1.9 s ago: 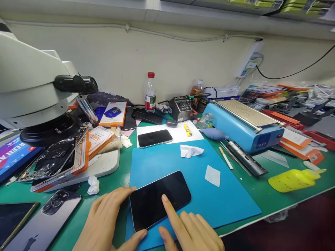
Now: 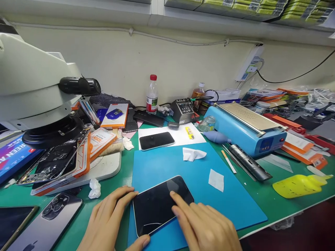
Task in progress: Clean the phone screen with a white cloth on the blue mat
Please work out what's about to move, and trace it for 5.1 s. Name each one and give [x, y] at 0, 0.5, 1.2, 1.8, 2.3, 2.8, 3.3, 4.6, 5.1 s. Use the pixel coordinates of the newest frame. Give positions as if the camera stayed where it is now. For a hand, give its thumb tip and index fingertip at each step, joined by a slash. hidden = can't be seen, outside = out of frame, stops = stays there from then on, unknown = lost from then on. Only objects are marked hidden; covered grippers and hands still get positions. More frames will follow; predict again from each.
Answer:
left hand: [136, 222]/[136, 192] [137, 223]/[136, 193] [136, 223]/[136, 193] [137, 224]/[136, 193] [136, 224]/[136, 193] [138, 224]/[137, 193] [136, 222]/[137, 192] [141, 224]/[136, 190] [141, 228]/[137, 184]
right hand: [177, 208]/[172, 189] [177, 206]/[171, 188] [176, 197]/[170, 184] [174, 195]/[169, 181] [171, 192]/[166, 179] [168, 196]/[162, 179] [199, 191]/[194, 174] [196, 200]/[190, 182] unknown

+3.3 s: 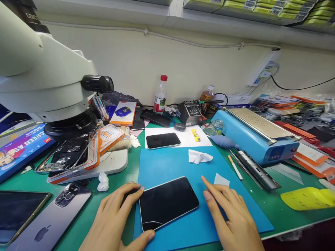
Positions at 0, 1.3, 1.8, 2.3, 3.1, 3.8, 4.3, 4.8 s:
small square white wipe: [221, 181] [221, 181] hidden hidden [166, 190] [151, 203] [144, 194] hidden
left hand: [141, 219]/[143, 190] [146, 222]/[143, 188] [145, 225]/[143, 182] [147, 225]/[144, 187] [148, 226]/[143, 189] [144, 225]/[143, 190] [141, 224]/[142, 188] [148, 229]/[141, 182]
right hand: [206, 195]/[201, 177] [203, 203]/[196, 185] unknown

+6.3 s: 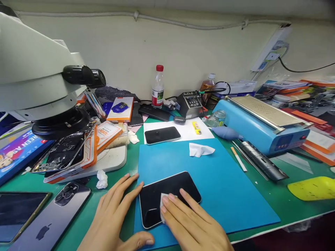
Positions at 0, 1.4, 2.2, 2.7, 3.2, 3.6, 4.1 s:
small square white wipe: [164, 207] [218, 180] [218, 180] [218, 180] [218, 180] hidden hidden
crumpled white cloth: [200, 150] [142, 193] [152, 206] [142, 205] [209, 190] [212, 173] [212, 173]
left hand: [146, 222]/[143, 184] [138, 212]/[144, 183] [143, 217]/[145, 184] [138, 213]/[144, 184] [146, 215]/[143, 179] [148, 219]/[145, 185] [141, 217]/[137, 186]
right hand: [173, 227]/[162, 208] [148, 224]/[141, 197] [161, 236]/[149, 211] outside/[139, 210] [223, 201]/[212, 183] [203, 176]/[196, 159] [195, 177]/[194, 173]

